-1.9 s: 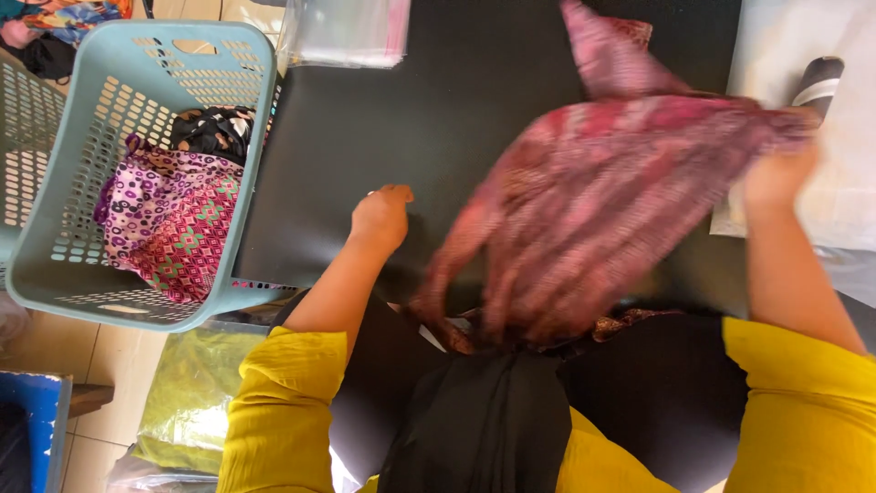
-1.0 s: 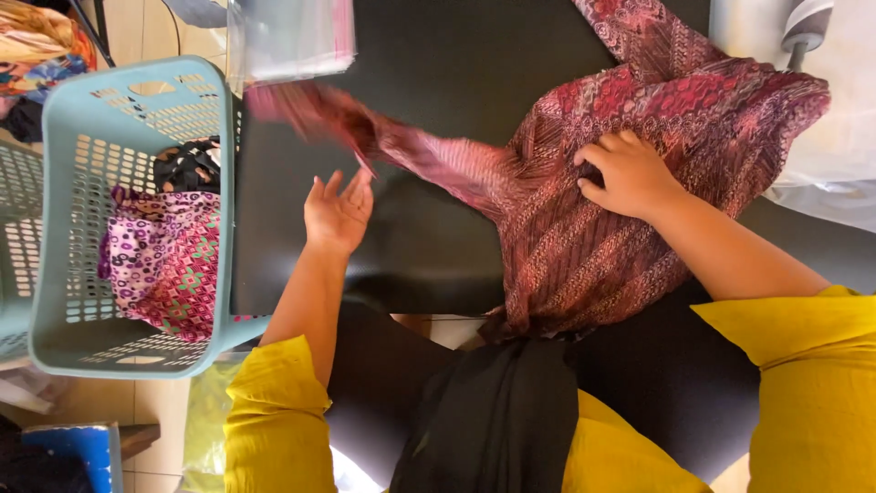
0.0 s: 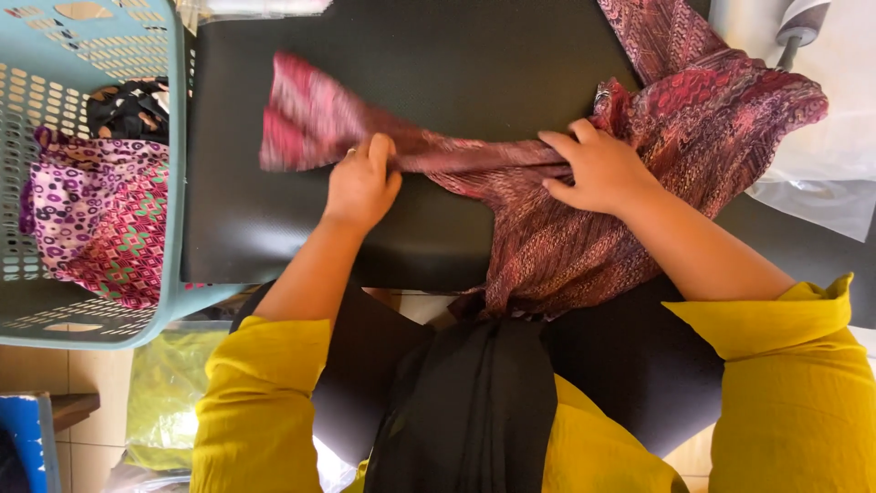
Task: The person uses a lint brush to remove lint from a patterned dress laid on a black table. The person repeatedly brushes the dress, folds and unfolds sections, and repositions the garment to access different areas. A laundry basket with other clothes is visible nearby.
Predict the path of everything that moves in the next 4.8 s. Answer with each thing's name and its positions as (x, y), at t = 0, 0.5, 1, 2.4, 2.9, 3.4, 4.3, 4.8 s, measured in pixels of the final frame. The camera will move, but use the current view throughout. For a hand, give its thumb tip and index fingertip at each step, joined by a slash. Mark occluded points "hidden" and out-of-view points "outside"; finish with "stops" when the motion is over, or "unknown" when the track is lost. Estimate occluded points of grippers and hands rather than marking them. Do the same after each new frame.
red patterned dress: (616, 185) (626, 186) (623, 168) (591, 166) (623, 163) (611, 190) (614, 193) (602, 184)
lint roller with gray handle: (798, 30) (798, 30) (798, 30) hidden (488, 157) (524, 147) (366, 100) (337, 103)
left hand: (396, 173)/(390, 152) (261, 147)/(256, 142) (419, 183)/(409, 140) (342, 158)/(301, 123) (488, 222)/(483, 211) (465, 206)/(479, 173) (377, 181)/(363, 154) (369, 185)/(352, 154)
right hand: (547, 184)/(541, 134) (604, 136)/(610, 119) (543, 170)/(541, 128) unknown

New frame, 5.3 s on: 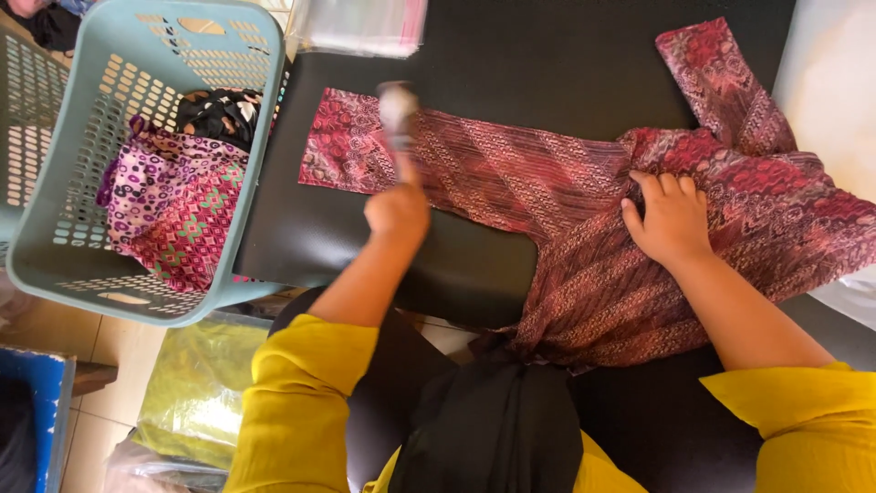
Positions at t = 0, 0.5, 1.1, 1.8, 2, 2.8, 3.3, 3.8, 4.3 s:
lint roller with gray handle: (400, 126) (440, 131) (446, 134) (370, 128) (551, 197) (469, 216) (503, 228) (471, 196) (428, 166)
left hand: (415, 201)/(408, 158) (428, 215)/(431, 173) (438, 211)/(442, 172) (410, 195)/(390, 167) (494, 256)/(515, 225) (450, 286)/(458, 250) (466, 297)/(482, 262) (444, 278)/(451, 244) (419, 244)/(416, 216)

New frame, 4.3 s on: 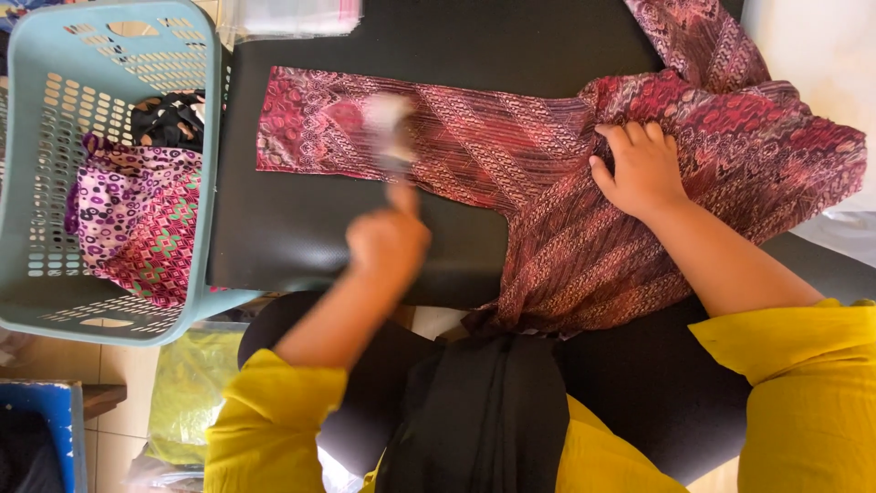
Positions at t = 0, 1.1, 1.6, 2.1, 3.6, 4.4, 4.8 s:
red patterned dress: (609, 199) (612, 197) (609, 198) (614, 198) (651, 197) (627, 214) (526, 177)
lint roller with gray handle: (394, 142) (289, 122) (265, 137) (427, 143) (635, 142) (815, 115) (815, 115)
left hand: (397, 225)/(389, 197) (344, 184)/(315, 162) (340, 189)/(312, 167) (403, 220)/(390, 201) (496, 274)/(509, 234) (526, 234)/(510, 201) (341, 164)/(332, 148)
right hand: (595, 161)/(602, 131) (591, 159)/(598, 128) (592, 160)/(601, 130) (593, 161)/(600, 129) (564, 179)/(552, 189) (715, 155)/(791, 91) (850, 100)/(853, 96)

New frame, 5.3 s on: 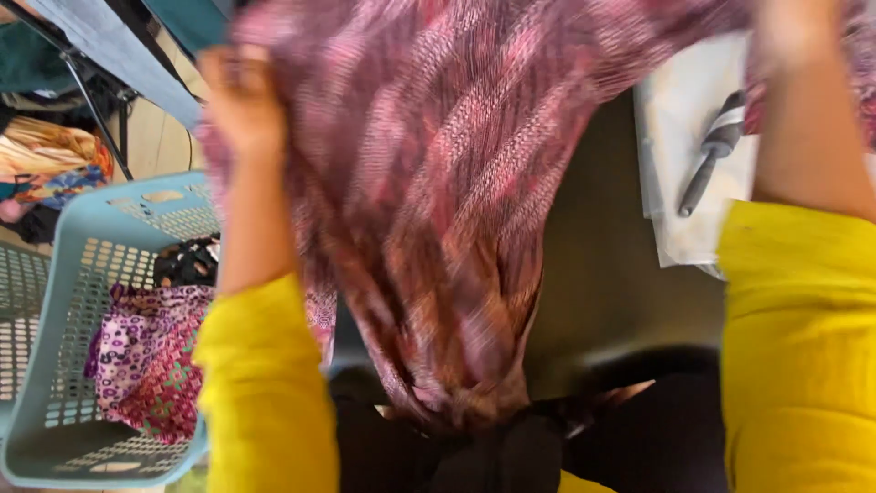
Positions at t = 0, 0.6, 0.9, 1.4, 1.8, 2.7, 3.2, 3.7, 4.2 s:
red patterned dress: (445, 157) (471, 199) (470, 191) (484, 185) (482, 204) (488, 232) (479, 248) (489, 255) (496, 255)
left hand: (248, 51)/(241, 61) (452, 270)/(429, 226) (453, 250)/(430, 210) (397, 283)/(394, 242) (426, 329)/(425, 300) (412, 355)/(411, 328) (360, 340)/(350, 313) (340, 357)/(343, 331) (334, 370)/(343, 329)
right hand: outside (517, 274)/(516, 230) (531, 230)/(524, 192) (574, 197)/(574, 167) (595, 268)/(617, 255) (552, 343)/(569, 337) (562, 337)/(552, 317) (656, 316)/(695, 317) (660, 284)/(679, 291)

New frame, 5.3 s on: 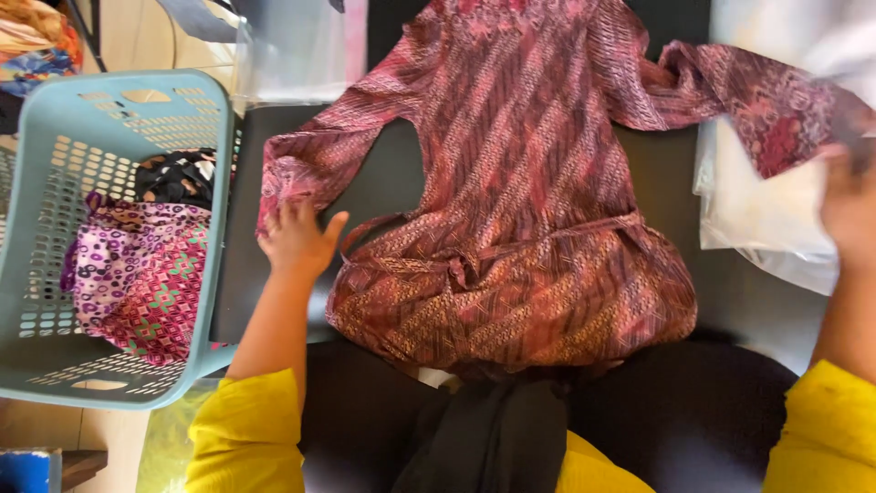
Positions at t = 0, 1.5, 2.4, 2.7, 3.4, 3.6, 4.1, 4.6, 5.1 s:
lint roller with gray handle: hidden (483, 152) (475, 105) (491, 42) (480, 75) (491, 127) (535, 100) (533, 107) (543, 128)
left hand: (346, 215)/(313, 202) (400, 187)/(383, 170) (403, 192)/(386, 170) (402, 192)/(385, 171) (400, 190)/(383, 173) stops

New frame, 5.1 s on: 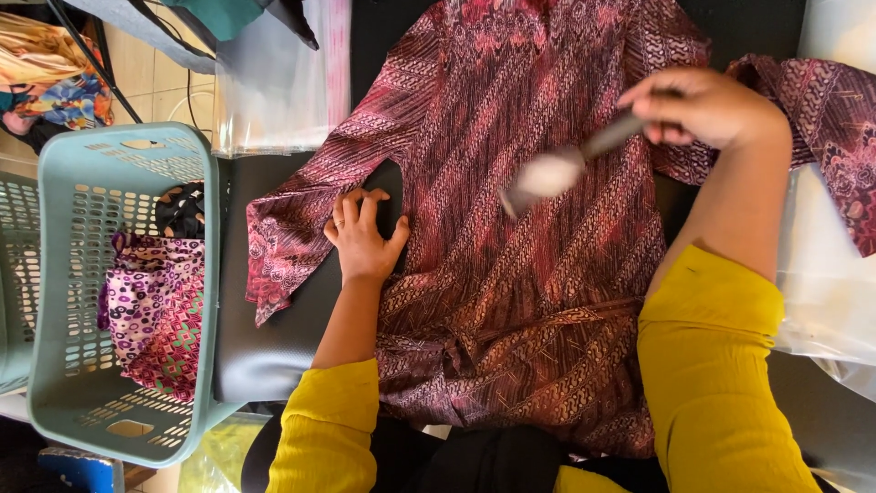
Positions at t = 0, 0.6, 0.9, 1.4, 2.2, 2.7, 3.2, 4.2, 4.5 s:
red patterned dress: (527, 219) (527, 219) (527, 219) (527, 219) (527, 219) (527, 219) (527, 219) (552, 271) (547, 278)
lint roller with gray handle: (567, 164) (555, 108) (588, 138) (615, 65) (626, 140) (630, 145) (709, 78) (443, 366) (474, 292)
left hand: (403, 220)/(384, 199) (402, 221)/(383, 200) (400, 222)/(382, 201) (400, 222)/(382, 201) (399, 221)/(381, 202) (396, 222)/(378, 203) (398, 221)/(378, 199) (372, 326)/(373, 277) (370, 331)/(360, 289)
right hand: (641, 108)/(624, 103) (646, 85)/(636, 87) (684, 68)/(662, 72) (732, 24)/(725, 55) (713, 47)/(702, 73) (707, 56)/(701, 80) (701, 55)/(697, 68) (499, 384)/(493, 374) (514, 355)/(521, 335)

